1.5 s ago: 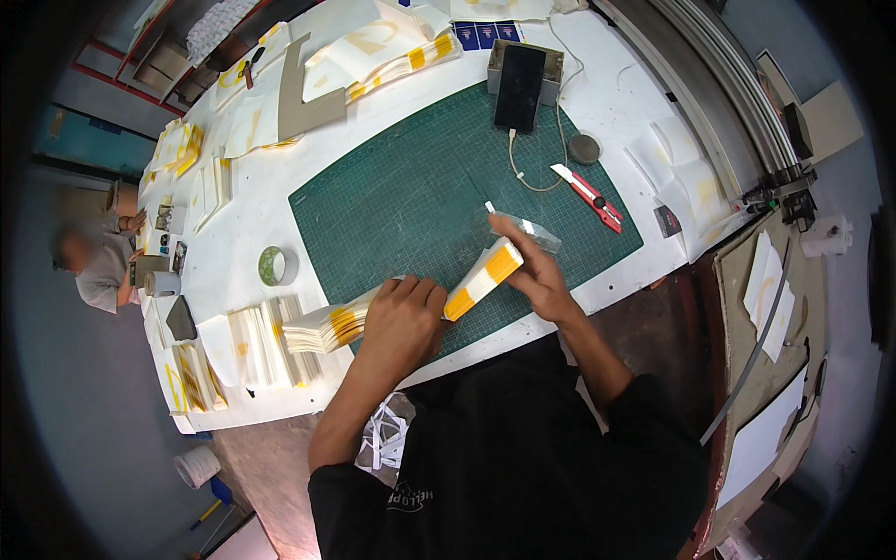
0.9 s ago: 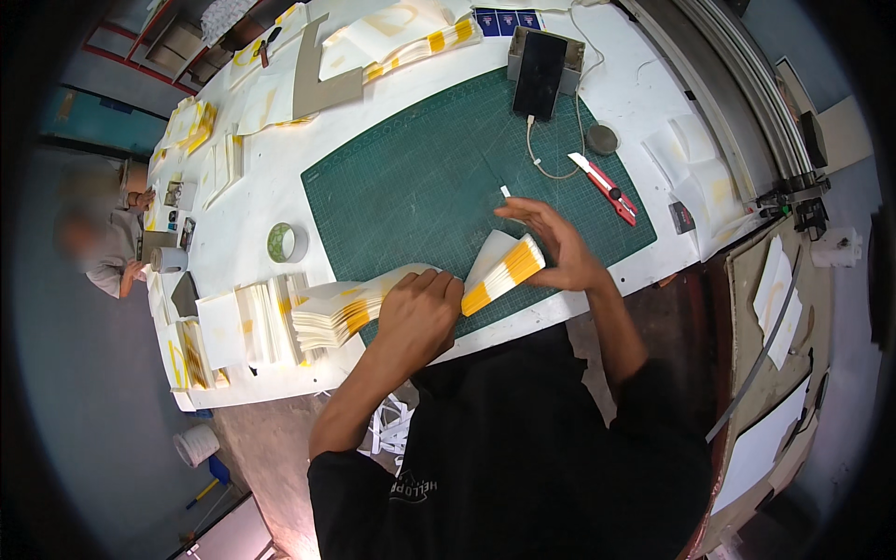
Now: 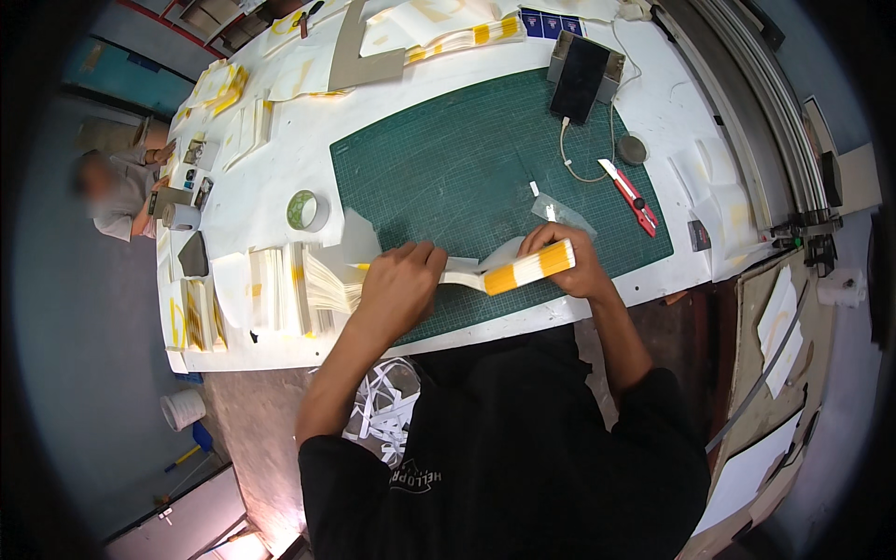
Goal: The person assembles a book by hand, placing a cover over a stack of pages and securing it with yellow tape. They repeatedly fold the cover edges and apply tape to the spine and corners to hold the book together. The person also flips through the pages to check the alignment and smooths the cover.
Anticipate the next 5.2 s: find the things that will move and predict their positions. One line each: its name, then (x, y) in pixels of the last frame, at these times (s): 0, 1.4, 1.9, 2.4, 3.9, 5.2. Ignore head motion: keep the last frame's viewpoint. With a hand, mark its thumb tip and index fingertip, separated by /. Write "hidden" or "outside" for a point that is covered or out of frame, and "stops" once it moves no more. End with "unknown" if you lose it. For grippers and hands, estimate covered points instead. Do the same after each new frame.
stack of white and yellow printed sheets: (451, 279) (450, 287) (436, 287) (413, 287) (445, 300) (445, 285)
left hand: (425, 279)/(430, 271) (425, 289)/(428, 280) (488, 309)/(484, 284) (489, 317)/(484, 290) (475, 320)/(478, 313) (475, 325)/(483, 307)
right hand: (524, 272)/(529, 255) (530, 274)/(540, 250) (536, 280)/(542, 246) (535, 290)/(538, 247) (537, 322)/(540, 296) (535, 315)/(536, 281)

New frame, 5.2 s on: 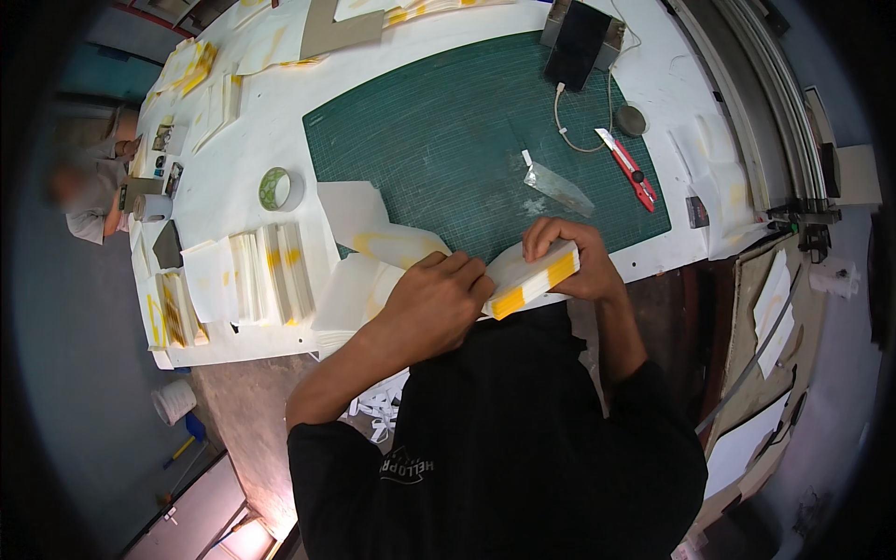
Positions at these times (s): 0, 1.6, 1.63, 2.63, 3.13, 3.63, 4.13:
stack of white and yellow printed sheets: (434, 266) (425, 248) (423, 249) (455, 264) (406, 264) (422, 213) (432, 241)
white cover sheet with yellow logo: hidden hidden hidden hidden (406, 252) (422, 209) (432, 238)
left hand: (467, 308)/(477, 289) (452, 286)/(452, 275) (454, 285)/(453, 274) (433, 266)/(436, 253) (358, 280)/(355, 269) (364, 253)/(363, 247) (387, 286)/(386, 271)
right hand: (532, 296)/(533, 260) (515, 252)/(514, 234) (516, 253)/(514, 234) (515, 259)/(507, 252) (520, 251)/(508, 250) (509, 236)/(509, 230) (513, 273)/(509, 262)

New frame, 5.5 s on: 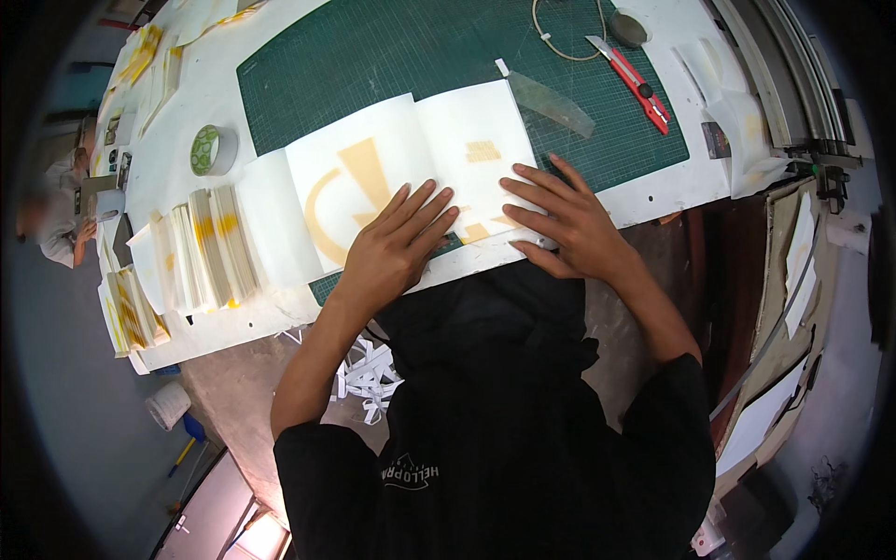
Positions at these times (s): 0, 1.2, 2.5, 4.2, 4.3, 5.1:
left hand: (435, 243)/(455, 211) (445, 242)/(457, 224) (448, 243)/(458, 222) (469, 247)/(460, 211) (469, 247)/(459, 210) (487, 266)/(472, 217)
right hand: (520, 242)/(508, 213) (521, 244)/(532, 204) (536, 229)/(528, 209) (517, 224)/(515, 213) (515, 219)/(516, 209) (509, 206)/(527, 200)

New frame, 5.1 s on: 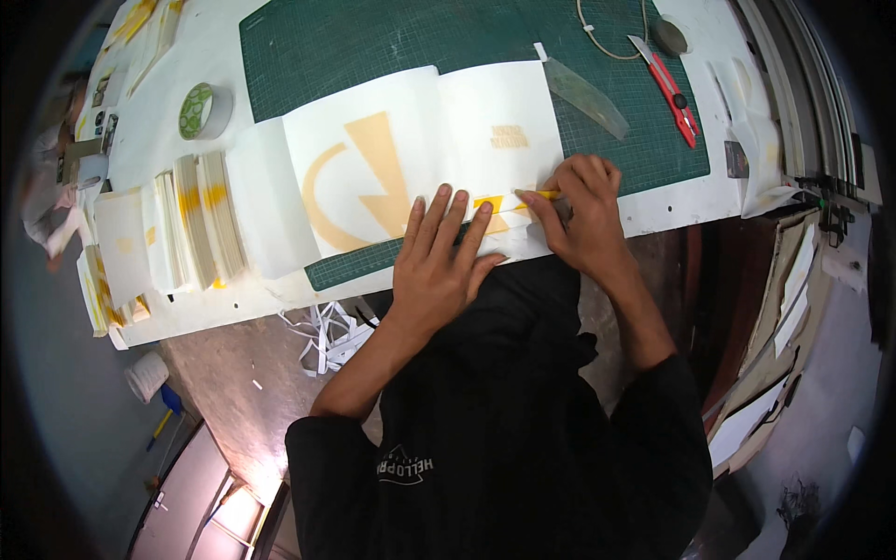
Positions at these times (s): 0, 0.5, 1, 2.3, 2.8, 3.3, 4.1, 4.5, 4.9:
white cover sheet with yellow logo: (395, 158) (400, 153) (396, 152) (394, 138) (391, 135) (393, 132) stops
left hand: (498, 259)/(489, 206) (488, 248)/(483, 206) (481, 243)/(480, 204) (467, 213)/(508, 208) (469, 213)/(504, 203) (468, 212)/(500, 201) (471, 209)/(511, 196) (477, 199)/(519, 198) (473, 179)/(520, 194)
right hand: (529, 199)/(549, 194) (530, 192)/(558, 192) (524, 184)/(552, 188) (522, 181)/(549, 188) (500, 250)/(520, 218) (495, 250)/(517, 216) (543, 215)/(555, 200) (561, 201)/(585, 189) (530, 207)/(567, 186)

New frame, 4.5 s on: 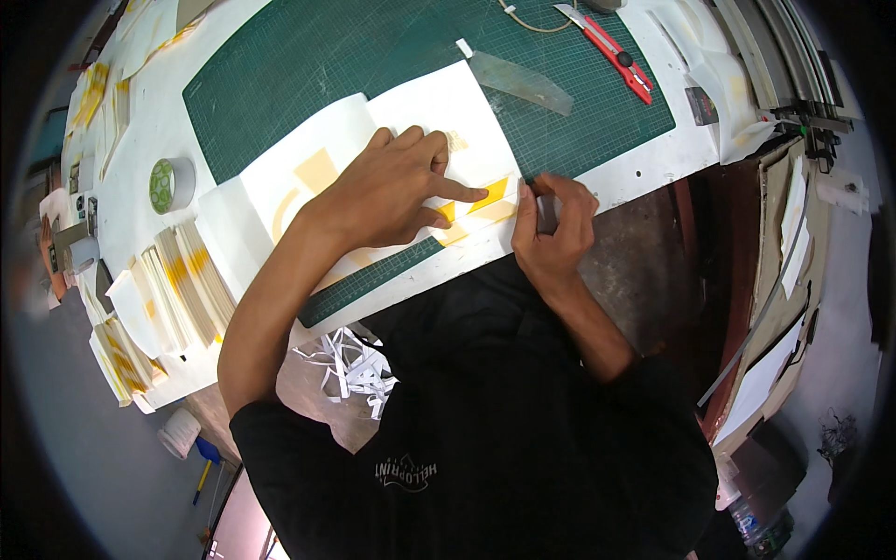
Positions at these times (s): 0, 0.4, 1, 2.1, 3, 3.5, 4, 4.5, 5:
white cover sheet with yellow logo: (343, 158) (340, 161) (338, 162) (347, 158) (345, 160) (344, 159) (353, 179) (358, 174) (379, 143)
clear plastic strip: (521, 83) (521, 83) (521, 83) (521, 83) (514, 223) (498, 221) (580, 120) (565, 119) (565, 119)
left hand: (436, 210)/(476, 199) (429, 191)/(478, 195) (442, 202)/(475, 191) (443, 223)/(473, 198) (447, 204)/(478, 190) (442, 198)/(480, 180) (475, 225)/(470, 182) (480, 225)/(472, 208) (353, 233)/(348, 187)
right hand: (521, 191)/(541, 175) (490, 206)/(520, 178) (460, 223)/(484, 191) (517, 188)/(554, 171) (503, 222)/(511, 214) (493, 225)/(504, 223) (573, 125)/(581, 130) (523, 194)/(539, 151) (526, 190)/(532, 183)

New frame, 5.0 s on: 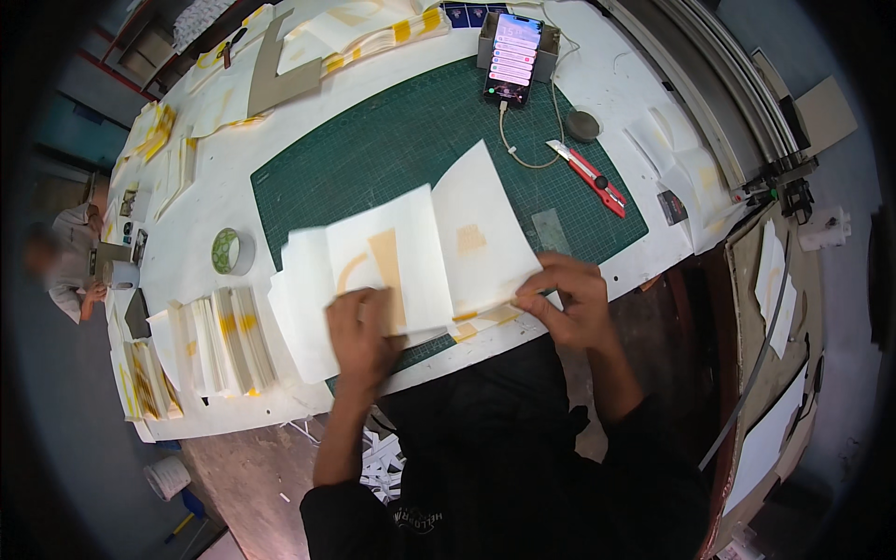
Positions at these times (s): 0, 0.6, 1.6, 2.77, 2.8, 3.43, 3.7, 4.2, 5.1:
white cover sheet with yellow logo: (413, 259) (358, 166) stops
left hand: (385, 326)/(386, 289) (314, 231)/(312, 195) (430, 328)/(450, 297) stops
right hand: (515, 297)/(520, 291) (431, 179)/(456, 152) (516, 327)/(518, 294) (516, 335)/(530, 289) (516, 334)/(530, 289) (516, 333)/(532, 292) (517, 336)/(533, 293) (495, 327)/(487, 317) (470, 313)/(476, 304)

